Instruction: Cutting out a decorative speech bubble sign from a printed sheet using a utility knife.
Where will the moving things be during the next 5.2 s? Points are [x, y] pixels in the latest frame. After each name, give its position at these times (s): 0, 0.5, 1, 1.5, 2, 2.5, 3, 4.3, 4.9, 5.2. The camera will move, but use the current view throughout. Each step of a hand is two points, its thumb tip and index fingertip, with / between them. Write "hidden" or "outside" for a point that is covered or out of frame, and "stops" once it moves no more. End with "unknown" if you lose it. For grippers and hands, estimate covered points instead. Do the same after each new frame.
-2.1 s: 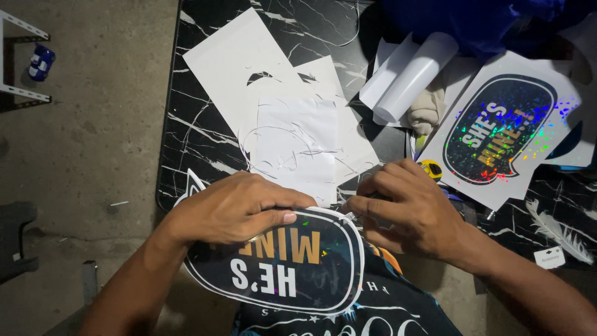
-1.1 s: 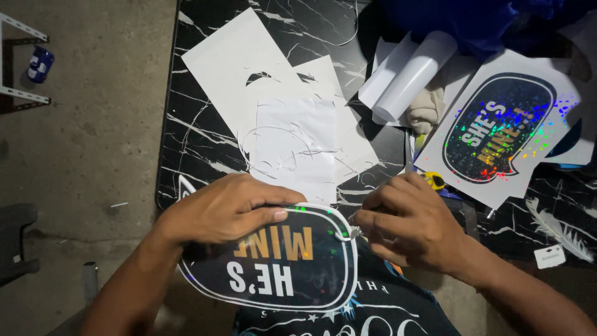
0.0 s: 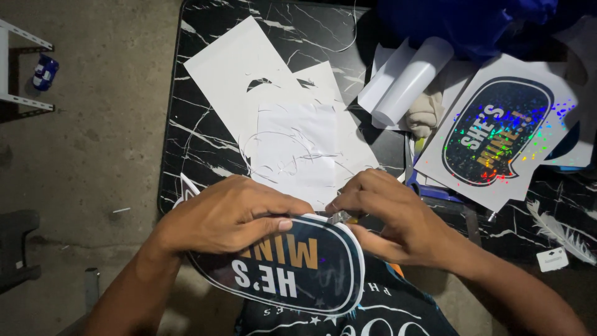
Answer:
yellow and black utility knife: [359, 219] [363, 224] [366, 229] [374, 225] [362, 223] [363, 224] [362, 224] [364, 228] [365, 233] [366, 227]
right hand: [348, 231]/[333, 209] [350, 232]/[339, 217] [353, 238]/[343, 221] [361, 232]/[353, 216] [347, 231]/[334, 215] [349, 233]/[339, 220] [346, 233]/[337, 218] [351, 235]/[340, 219] [349, 242]/[339, 224] [350, 235]/[340, 219]

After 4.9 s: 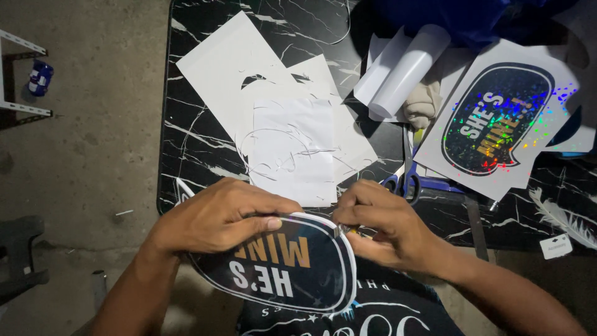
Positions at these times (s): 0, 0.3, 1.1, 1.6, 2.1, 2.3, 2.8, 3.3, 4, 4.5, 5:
"HE'S MINE" speech bubble sign: [264, 255] [265, 255] [265, 256] [264, 255] [263, 253] [265, 240] [244, 229] [257, 228] stops
yellow and black utility knife: [360, 231] [361, 224] [371, 243] [373, 198] [368, 219] [382, 214] [361, 253] [342, 206] [313, 171] [309, 175] [309, 183]
left hand: [276, 221]/[300, 217] [277, 223]/[299, 217] [276, 220]/[297, 211] [281, 217]/[301, 202] [285, 214]/[305, 197] [221, 186]/[229, 151] [174, 152]/[176, 136] [217, 145]/[221, 124] [228, 149]/[232, 128] [228, 148]/[232, 129] [222, 147]/[227, 129]
right hand: [344, 240]/[333, 222] [345, 233]/[334, 217] [356, 246]/[345, 233] [348, 211]/[348, 194] [343, 234]/[334, 217] [353, 226]/[344, 219] [348, 268]/[338, 242] [349, 218]/[341, 195] [305, 182]/[293, 164] [303, 186]/[291, 168] [304, 192]/[290, 177]

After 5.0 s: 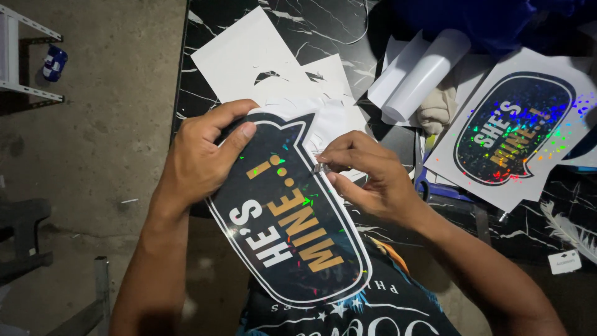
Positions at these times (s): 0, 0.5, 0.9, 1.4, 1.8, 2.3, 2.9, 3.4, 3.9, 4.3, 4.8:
"HE'S MINE" speech bubble sign: [283, 207] [283, 207] [282, 208] [277, 211] [270, 214] [262, 217] [256, 219] [251, 216] [281, 203] stops
yellow and black utility knife: [336, 168] [336, 176] [338, 186] [344, 198] [345, 211] [350, 227] [358, 235] [386, 190] [327, 144] [316, 139] [317, 143]
left hand: [252, 127]/[257, 110] [248, 128]/[251, 112] [244, 131]/[251, 116] [233, 135]/[237, 120] [222, 140]/[222, 123] [209, 144]/[211, 131] [195, 151]/[199, 138] [189, 148]/[193, 135] [236, 122]/[242, 106] [244, 122]/[248, 104] [243, 122]/[249, 105]
right hand: [330, 177]/[317, 161] [332, 186]/[318, 168] [334, 195]/[320, 179] [336, 208]/[323, 191] [337, 221]/[324, 202] [343, 235]/[330, 216] [347, 243]/[335, 227] [369, 203]/[363, 190] [321, 156]/[312, 136] [309, 152]/[304, 135] [310, 155]/[302, 137]

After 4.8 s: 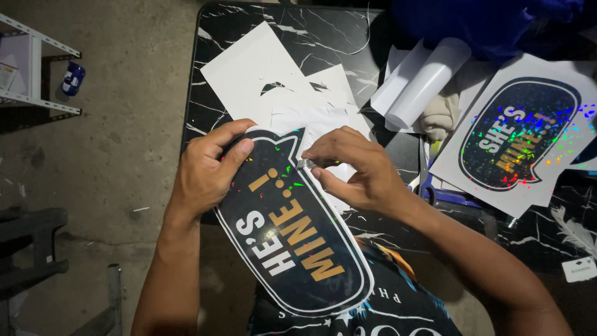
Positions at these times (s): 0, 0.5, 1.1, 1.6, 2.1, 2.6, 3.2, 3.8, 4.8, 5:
"HE'S MINE" speech bubble sign: [287, 220] [285, 219] [283, 221] [282, 222] [279, 222] [275, 221] [272, 223] [263, 223] [234, 181] [249, 166]
yellow and black utility knife: [321, 163] [330, 180] [313, 163] [320, 179] [324, 191] [332, 202] [342, 216] [359, 236] [366, 181] [363, 170]
left hand: [250, 143]/[255, 126] [243, 143]/[250, 128] [242, 144]/[249, 131] [237, 146]/[241, 131] [233, 147]/[237, 133] [226, 150]/[229, 135] [222, 152]/[227, 137] [209, 156]/[216, 144] [174, 154]/[173, 147] [221, 168]/[211, 160]
right hand: [314, 175]/[307, 158] [324, 192]/[313, 178] [306, 175]/[296, 159] [315, 190]/[305, 176] [320, 200]/[310, 188] [328, 211]/[317, 197] [340, 224]/[326, 209] [353, 243]/[343, 228] [361, 191]/[357, 176] [360, 172]/[363, 161]

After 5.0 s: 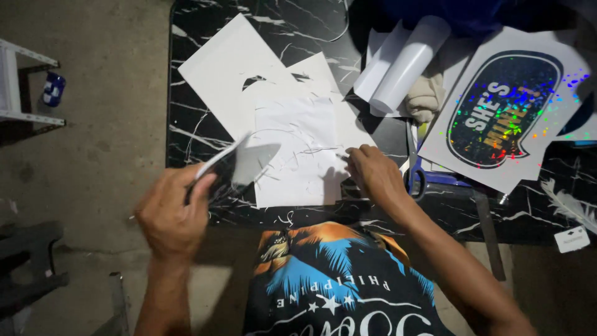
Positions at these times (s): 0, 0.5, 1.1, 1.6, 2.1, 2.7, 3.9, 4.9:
"HE'S MINE" speech bubble sign: [233, 170] [268, 157] [247, 180] [260, 200] [270, 183] [289, 222] [291, 219] [246, 176]
yellow and black utility knife: [353, 163] [363, 162] [366, 151] [348, 178] [347, 201] [337, 176] [342, 209] [364, 166]
left hand: [204, 174]/[193, 167] [254, 166]/[248, 161] [185, 139]/[179, 126] [228, 156]/[214, 136] [204, 151]/[206, 146] [265, 164]/[274, 166] [265, 164]/[272, 169] [204, 124]/[212, 127]
right hand: [349, 165]/[351, 155] [355, 167]/[359, 154] [359, 162]/[364, 145] [345, 195]/[342, 172] [331, 213]/[335, 200] [336, 193]/[327, 169] [347, 219]/[327, 199] [356, 162]/[352, 152]

